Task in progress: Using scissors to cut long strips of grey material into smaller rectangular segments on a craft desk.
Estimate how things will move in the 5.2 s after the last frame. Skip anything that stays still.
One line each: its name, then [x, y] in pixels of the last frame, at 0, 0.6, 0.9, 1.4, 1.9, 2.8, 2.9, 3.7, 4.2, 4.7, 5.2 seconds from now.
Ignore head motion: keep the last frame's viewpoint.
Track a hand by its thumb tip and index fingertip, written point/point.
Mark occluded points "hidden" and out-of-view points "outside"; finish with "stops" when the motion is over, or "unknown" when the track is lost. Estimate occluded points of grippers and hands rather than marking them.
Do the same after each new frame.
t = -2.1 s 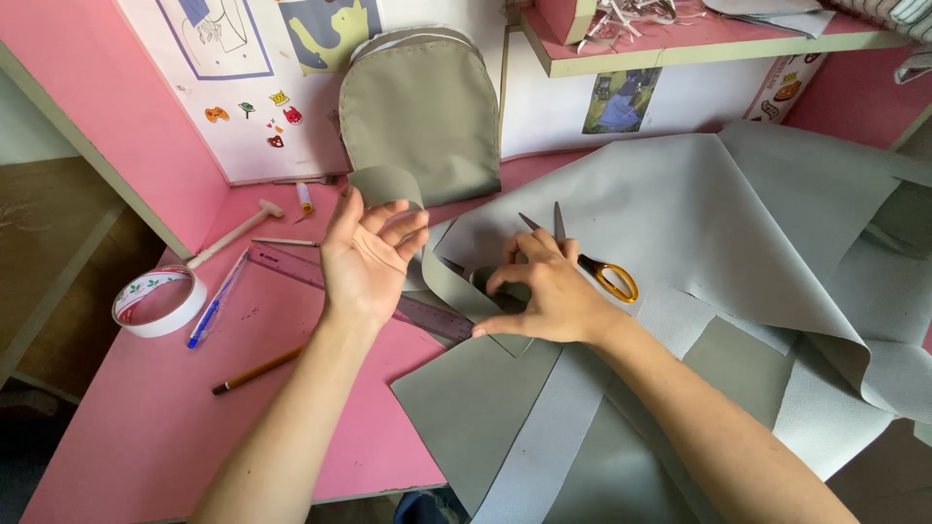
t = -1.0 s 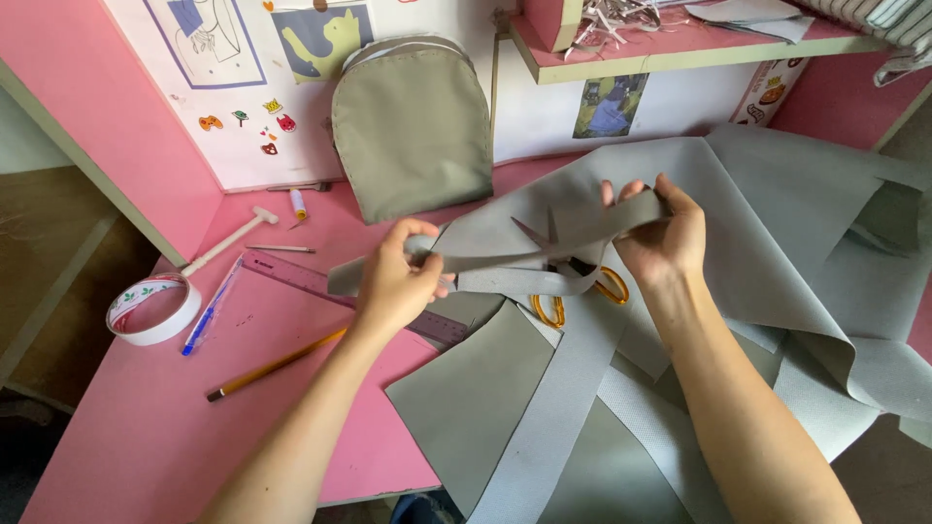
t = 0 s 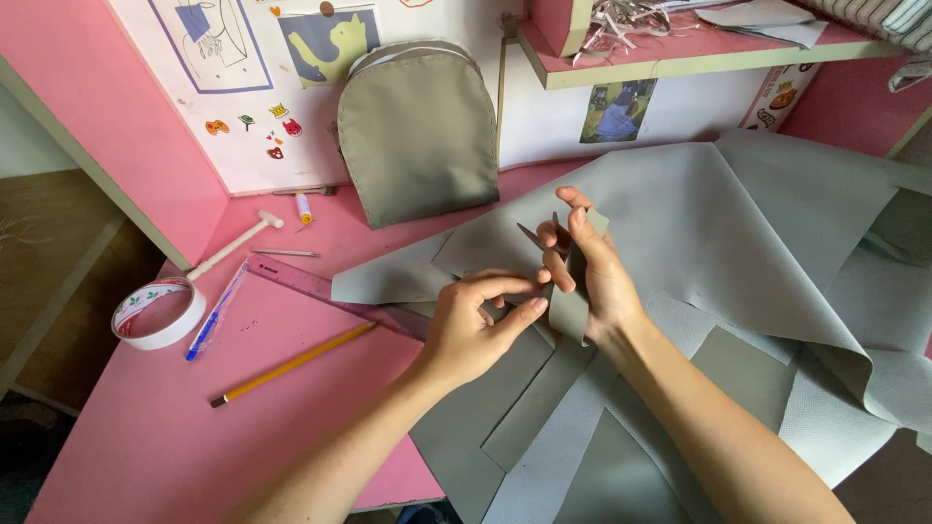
narrow grey-green fabric strips: [566, 320] [557, 311] [547, 310] [538, 315] [537, 319] [536, 324] [536, 324] [546, 329] [516, 328] [525, 322] [524, 326]
left hand: [545, 299]/[546, 283] [530, 296]/[524, 297] [510, 282]/[514, 279] [530, 293]/[523, 306] [541, 304]/[537, 310] [540, 309]/[535, 318] [542, 308]/[536, 317] [547, 323]/[541, 324] [533, 299]/[522, 301] [528, 302]/[518, 317] [536, 304]/[518, 322]
right hand: [578, 209]/[557, 193] [555, 217]/[504, 215] [520, 239]/[499, 252] [535, 218]/[506, 244] [604, 197]/[554, 231] [599, 196]/[557, 231] [592, 202]/[562, 234] [586, 205]/[575, 237] [559, 214]/[519, 242] [600, 204]/[564, 234] [591, 202]/[574, 243]

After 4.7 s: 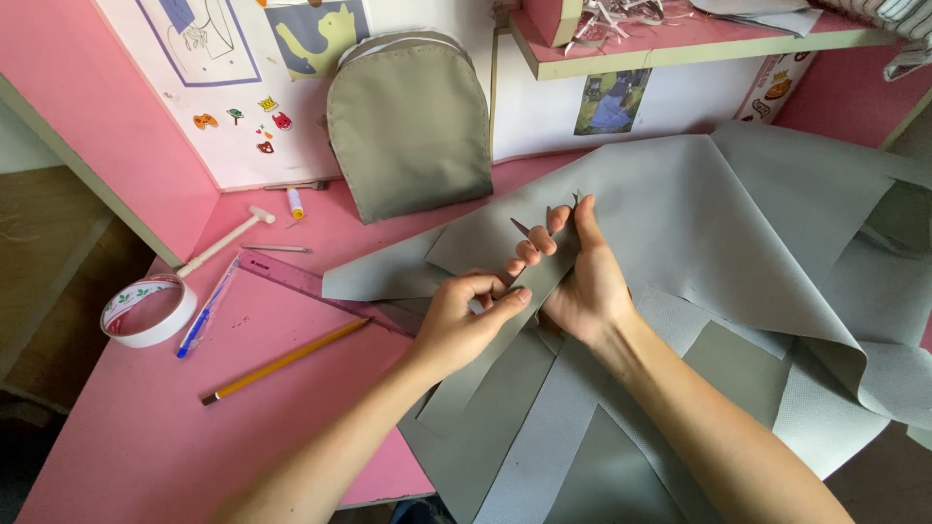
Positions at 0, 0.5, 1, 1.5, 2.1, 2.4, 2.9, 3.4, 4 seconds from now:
left hand: [520, 296]/[510, 312] [527, 298]/[510, 317] [524, 295]/[507, 316] [523, 299]/[511, 322] [528, 301]/[517, 305] [521, 302]/[511, 314] [535, 309]/[524, 317] [518, 285]/[530, 324] [522, 309]/[517, 331]
right hand: [590, 197]/[554, 227] [582, 195]/[564, 236] [587, 197]/[563, 228] [582, 201]/[565, 230] [577, 201]/[571, 241] [578, 201]/[570, 235] stops

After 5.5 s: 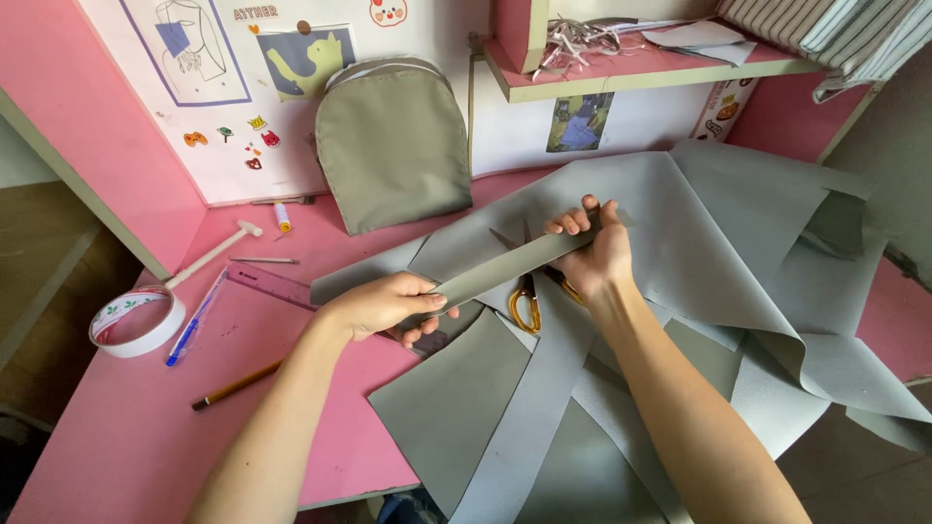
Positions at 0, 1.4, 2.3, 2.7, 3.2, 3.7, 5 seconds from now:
narrow grey-green fabric strips: [507, 265] [509, 254] [510, 292] [504, 283] [484, 285] [455, 251] [441, 220]
left hand: [444, 301]/[447, 317] [418, 251]/[424, 242] [496, 292]/[495, 276] [495, 279]/[485, 252] [471, 275]/[469, 275] [401, 229]/[391, 231] [317, 215]/[306, 215]
right hand: [615, 207]/[589, 204] [675, 223]/[645, 232] [588, 204]/[526, 224] [549, 223]/[472, 219] [464, 288]/[438, 278] [485, 268]/[480, 291] [566, 222]/[561, 212]

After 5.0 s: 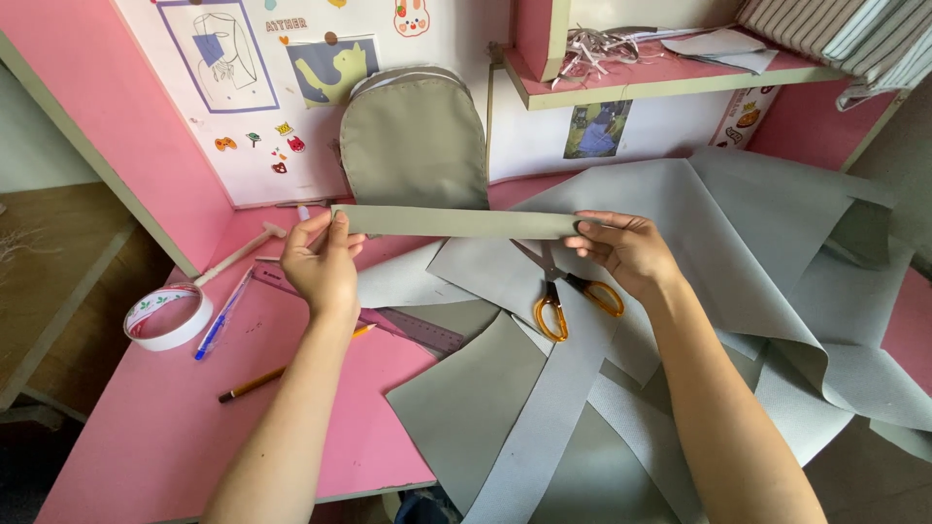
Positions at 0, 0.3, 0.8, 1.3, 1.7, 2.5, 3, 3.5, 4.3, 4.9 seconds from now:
narrow grey-green fabric strips: [459, 223] [465, 231] [477, 230] [479, 229] [486, 238] [497, 248] [480, 242] [494, 267] [491, 248] [485, 294]
left hand: [340, 216]/[330, 217] [348, 231]/[341, 216] [356, 241]/[356, 228] [377, 243]/[374, 233] [381, 247]/[383, 234] [426, 263]/[429, 245] [378, 232]/[373, 213] [427, 249]/[429, 240] [388, 267]/[384, 250] [500, 297]/[481, 295]
right hand: [583, 226]/[577, 216] [591, 236]/[583, 224] [604, 235]/[599, 222] [602, 221]/[602, 207] [595, 216]/[593, 208] [571, 224]/[578, 216] [580, 222]/[586, 217] [559, 233]/[565, 228] [595, 209]/[601, 208] [511, 266]/[517, 257]

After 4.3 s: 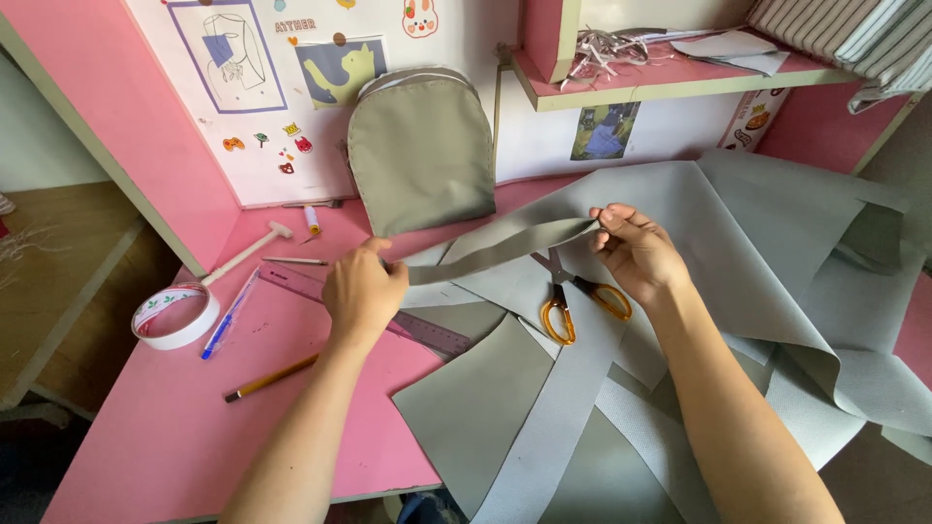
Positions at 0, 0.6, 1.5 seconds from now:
narrow grey-green fabric strips: [498, 250] [492, 297] [514, 245]
left hand: [394, 268]/[391, 251] [508, 299]/[488, 298] [440, 286]/[423, 291]
right hand: [603, 211]/[610, 210] [518, 268]/[524, 259] [616, 201]/[622, 200]

